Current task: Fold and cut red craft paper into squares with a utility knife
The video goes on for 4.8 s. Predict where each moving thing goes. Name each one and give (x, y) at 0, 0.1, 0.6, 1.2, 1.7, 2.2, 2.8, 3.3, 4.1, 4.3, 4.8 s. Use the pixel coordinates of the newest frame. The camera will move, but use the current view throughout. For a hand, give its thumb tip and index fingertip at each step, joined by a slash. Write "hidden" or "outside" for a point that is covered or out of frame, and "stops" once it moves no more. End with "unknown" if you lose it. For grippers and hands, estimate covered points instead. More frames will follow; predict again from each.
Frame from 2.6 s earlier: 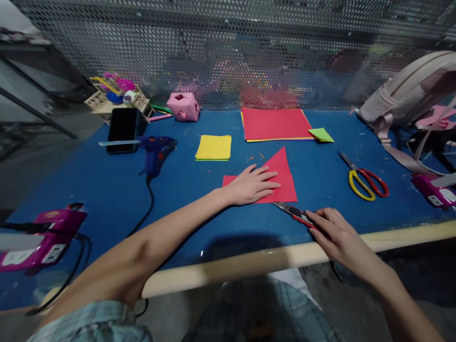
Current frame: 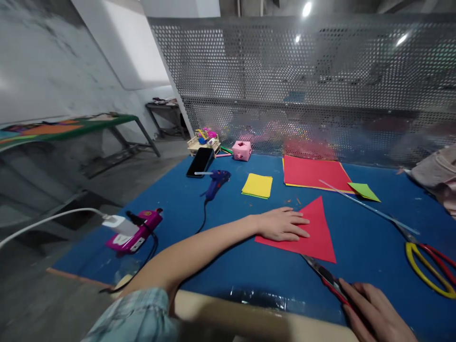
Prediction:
red and black utility knife: hidden (323, 275) (319, 275) (315, 273) (311, 273) (305, 271) (295, 267) (300, 273) (312, 277) (318, 279) (328, 281)
red paper square sheet: (313, 233) (312, 231) (311, 231) (311, 230) (312, 230) (312, 231) (311, 230) (312, 231) (303, 223) (301, 217) (301, 203)
red paper strip: hidden hidden hidden hidden hidden hidden hidden hidden (283, 239) (289, 237) (297, 228)
left hand: (297, 241)/(308, 236) (298, 241)/(308, 236) (296, 240)/(306, 238) (296, 240)/(306, 238) (296, 240)/(306, 238) (297, 240)/(307, 238) (297, 240)/(307, 237) (297, 239)/(307, 236) (283, 235)/(294, 212) (282, 228)/(293, 213) (285, 223)/(291, 220)

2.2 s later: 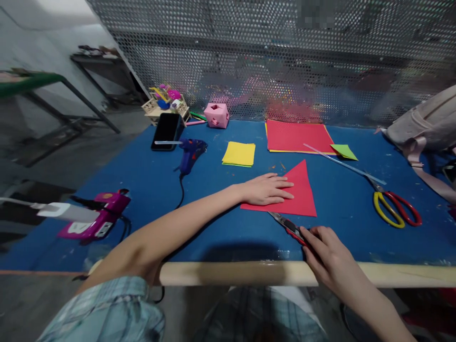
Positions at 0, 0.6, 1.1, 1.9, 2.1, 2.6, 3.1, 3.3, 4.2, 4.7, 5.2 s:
red and black utility knife: (289, 227) (280, 225) (285, 229) (296, 231) (301, 231) (310, 231) (286, 229) (285, 229) (279, 228) (274, 230) (270, 230)
red paper square sheet: (296, 193) (295, 192) (296, 192) (288, 186) (286, 181) (286, 166) (286, 168) (286, 183) (288, 186) stops
red paper strip: hidden hidden hidden (269, 202) (275, 200) (282, 191) (283, 193) (280, 201) (271, 204) stops
left hand: (282, 202)/(292, 199) (282, 202)/(292, 198) (282, 201)/(292, 197) (268, 199)/(279, 177) (268, 192)/(278, 178) (270, 187)/(276, 184) (269, 188)/(276, 182) (271, 193)/(281, 185) (270, 200)/(280, 195) stops
right hand: (306, 244)/(295, 228) (299, 243)/(290, 228) (301, 249)/(293, 231) (313, 252)/(305, 233) (317, 253)/(309, 232) (330, 255)/(320, 234) (302, 244)/(293, 229) (302, 246)/(292, 229) (297, 245)/(286, 230) (291, 246)/(282, 233) (287, 247)/(276, 233)

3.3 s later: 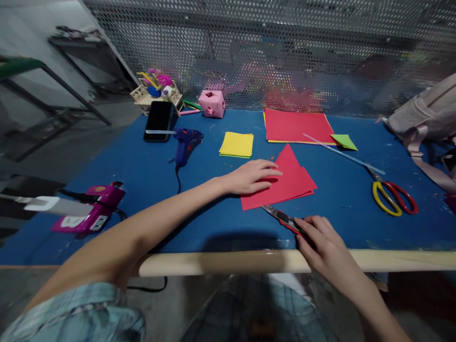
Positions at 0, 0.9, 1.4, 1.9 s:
red and black utility knife: (285, 219) (279, 219) (274, 220) (270, 221)
red paper strip: (279, 192) (270, 195) stops
left hand: (271, 185)/(281, 177) (270, 191)/(279, 187) stops
right hand: (302, 235)/(292, 219) (297, 235)/(286, 221) (291, 236)/(281, 223) (287, 237)/(276, 223)

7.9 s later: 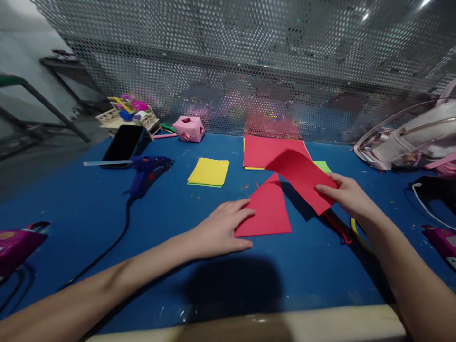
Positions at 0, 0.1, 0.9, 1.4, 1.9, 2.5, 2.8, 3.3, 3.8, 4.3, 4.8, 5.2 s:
red paper square sheet: (266, 211) (269, 210) (270, 211) (270, 210) (270, 208) (263, 196) (266, 217) (267, 225) (272, 237) (269, 239) stops
red paper strip: (303, 177) (302, 173) (326, 154) (323, 159) stops
left hand: (249, 240)/(254, 212) (248, 245)/(255, 221) (240, 233)/(255, 224) (238, 234)/(254, 225) (242, 220)/(246, 221) (243, 205)/(242, 193) (251, 201)/(245, 192) (250, 198)/(246, 188) (240, 211)/(239, 212) (235, 211)/(237, 217) (224, 242)/(230, 245) (223, 243)/(225, 247)
right hand: (314, 185)/(312, 182) (313, 183)/(311, 178) (330, 156)/(330, 155) (321, 176)/(319, 168) (314, 185)/(310, 176) (293, 196)/(295, 186) (296, 220)/(299, 211) (297, 217)/(298, 211) (299, 217)/(299, 215) (311, 250)/(297, 251) (312, 257)/(299, 254) (312, 264)/(303, 262)

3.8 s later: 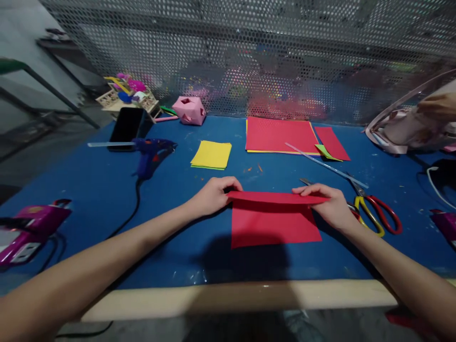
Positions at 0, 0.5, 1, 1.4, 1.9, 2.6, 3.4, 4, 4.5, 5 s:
left hand: (242, 193)/(242, 194) (238, 193)/(240, 198) (227, 220)/(234, 224) (227, 221)/(229, 225) (223, 227)/(228, 228) (221, 229)/(227, 229) (219, 227)/(226, 229) (247, 250)/(248, 235) (254, 251)/(277, 240) (254, 251)/(276, 241)
right hand: (301, 199)/(301, 198) (312, 230)/(298, 230) (312, 237)/(299, 233) (312, 242)/(303, 241) (316, 246)/(307, 242) (320, 250)/(311, 248) (324, 249)/(312, 252) (319, 247)/(312, 251) (322, 243)/(308, 244) (312, 218)/(303, 207)

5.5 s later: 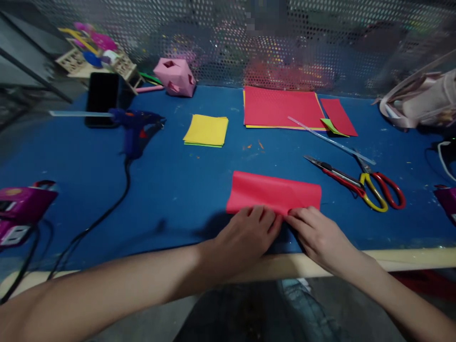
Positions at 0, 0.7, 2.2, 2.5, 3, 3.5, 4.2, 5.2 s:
left hand: (267, 232)/(277, 216) (259, 227)/(263, 217) (246, 208)/(248, 216) (260, 215)/(264, 214) (265, 235)/(265, 221) (300, 270)/(282, 219) (295, 271)/(273, 224) (293, 258)/(276, 220)
right hand: (296, 229)/(279, 220) (295, 222)/(282, 218) (291, 227)/(280, 215) (293, 229)/(278, 210) (289, 223)/(276, 213) (291, 220)/(274, 212) (245, 213)/(231, 188) (270, 188)/(263, 176)

